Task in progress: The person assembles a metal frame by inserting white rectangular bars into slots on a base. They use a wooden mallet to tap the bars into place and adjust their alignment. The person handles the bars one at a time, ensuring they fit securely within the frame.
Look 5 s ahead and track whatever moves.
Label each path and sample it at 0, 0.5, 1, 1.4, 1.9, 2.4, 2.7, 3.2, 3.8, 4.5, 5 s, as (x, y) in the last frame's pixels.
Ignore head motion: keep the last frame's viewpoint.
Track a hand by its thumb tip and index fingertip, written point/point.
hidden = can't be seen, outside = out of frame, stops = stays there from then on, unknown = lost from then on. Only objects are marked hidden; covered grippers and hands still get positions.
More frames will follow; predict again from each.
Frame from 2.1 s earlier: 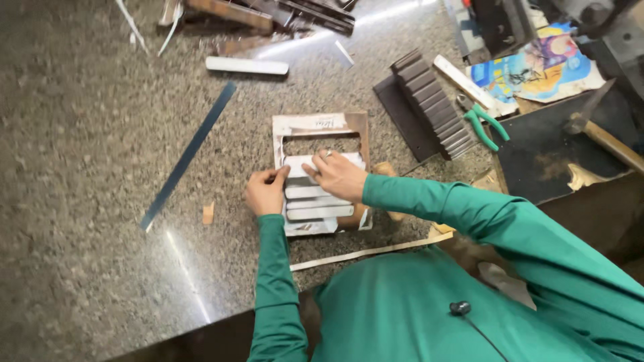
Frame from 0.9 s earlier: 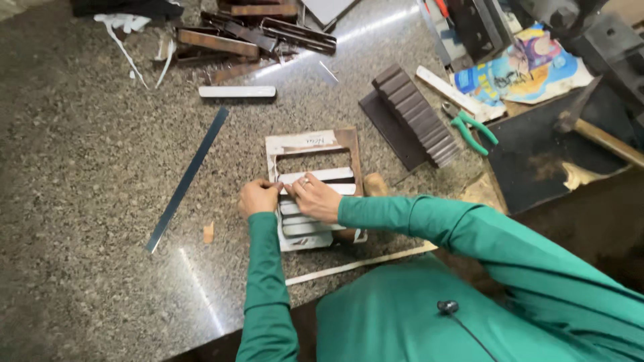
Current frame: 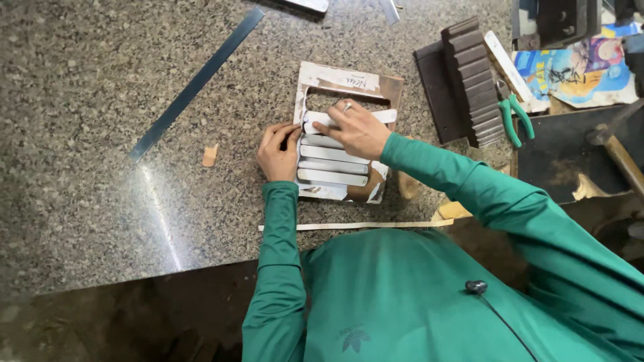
white bar with brown underside: (350, 120) (363, 134) (394, 172) (401, 175) (405, 177) (393, 177) (383, 186) (369, 130) (370, 117) (367, 122) (357, 124)
left hand: (297, 130)/(295, 126) (303, 130)/(295, 125) (325, 125)/(311, 126) (317, 121)/(310, 125) (297, 130)/(291, 130) (313, 155)/(308, 143) (360, 171)/(350, 155) (314, 145)/(311, 128) (322, 139)/(321, 126) (318, 140)/(305, 119) (316, 141)/(298, 117)
right hand: (340, 137)/(314, 122) (353, 124)/(342, 113) (390, 166)/(380, 150) (396, 173)/(390, 154) (402, 177)/(395, 160) (394, 162)/(379, 153) (378, 173)/(364, 166) (357, 137)/(345, 121) (362, 131)/(335, 119) (357, 134)/(333, 119) (349, 139)/(323, 120)

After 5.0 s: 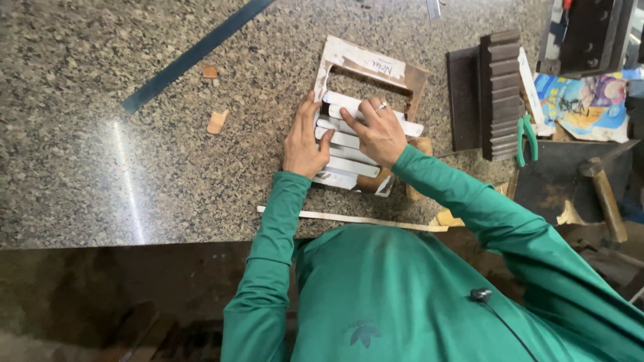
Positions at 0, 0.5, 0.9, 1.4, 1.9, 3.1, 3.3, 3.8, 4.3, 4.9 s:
rectangular frame with slotted bars: (367, 117) (360, 119) (345, 113) (348, 99) (325, 93) stops
white bar with brown underside: (375, 121) (373, 123) (390, 127) (401, 116) (400, 120) (407, 111) (409, 107) stops
wooden block mallet: (419, 169) (419, 169) (419, 169) (429, 164) (480, 153) (436, 131) (459, 126) (424, 117) (415, 119) (431, 109)
left hand: (330, 130)/(317, 101) (326, 132)/(313, 103) (321, 128)/(306, 100) (366, 115)/(380, 99) (362, 117)/(376, 103) (365, 109)/(376, 99) (366, 110)/(379, 94) (365, 113)/(382, 89) (364, 115)/(384, 93) (365, 109)/(378, 102)
right hand: (364, 134)/(341, 110) (356, 134)/(334, 111) (358, 131)/(343, 109) (414, 184)/(441, 161) (475, 168)/(488, 150) (422, 143)/(431, 130) (452, 143)/(461, 131) (427, 134)/(436, 118) (417, 132)/(429, 115) (416, 140)/(439, 119)

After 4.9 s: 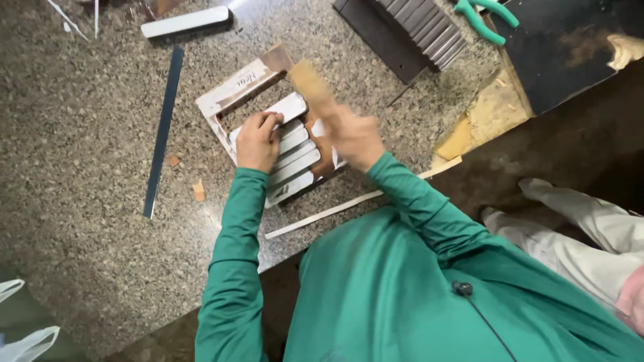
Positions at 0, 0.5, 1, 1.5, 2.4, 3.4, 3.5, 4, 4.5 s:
rectangular frame with slotted bars: (272, 125) (272, 125) (272, 125) (268, 126) (272, 119) (261, 142) (260, 141) (260, 146) (259, 147)
white bar with brown underside: (270, 120) (261, 128) (260, 141) (249, 155) stops
wooden block mallet: (315, 93) (310, 104) (300, 119) (274, 130) (229, 167) (333, 156) (337, 155) (344, 153) (344, 153)
left hand: (275, 131)/(278, 120) (276, 133)/(272, 126) (273, 144)/(272, 133) (227, 188)/(218, 179) (232, 185)/(216, 178) (228, 190)/(207, 180) (228, 189)/(209, 179) (231, 192)/(217, 182) (236, 195)/(222, 183)
right hand: (330, 123)/(327, 94) (314, 129)/(306, 94) (310, 149)/(301, 116) (284, 149)/(267, 125) (244, 186)/(218, 165) (341, 175)/(340, 149) (346, 175)/(346, 148) (427, 139)/(426, 130) (623, 48)/outside

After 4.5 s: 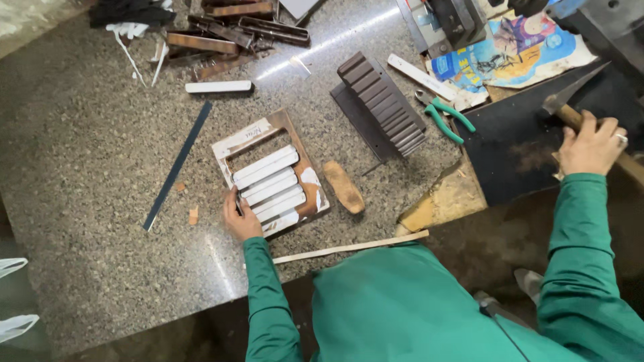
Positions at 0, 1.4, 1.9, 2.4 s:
metal hammer with wooden handle: (584, 125) (351, 209) (282, 183) (284, 180)
right hand: (567, 134)/(589, 115) (353, 232)/(362, 199) (293, 204)/(290, 176) (293, 202)/(291, 176)

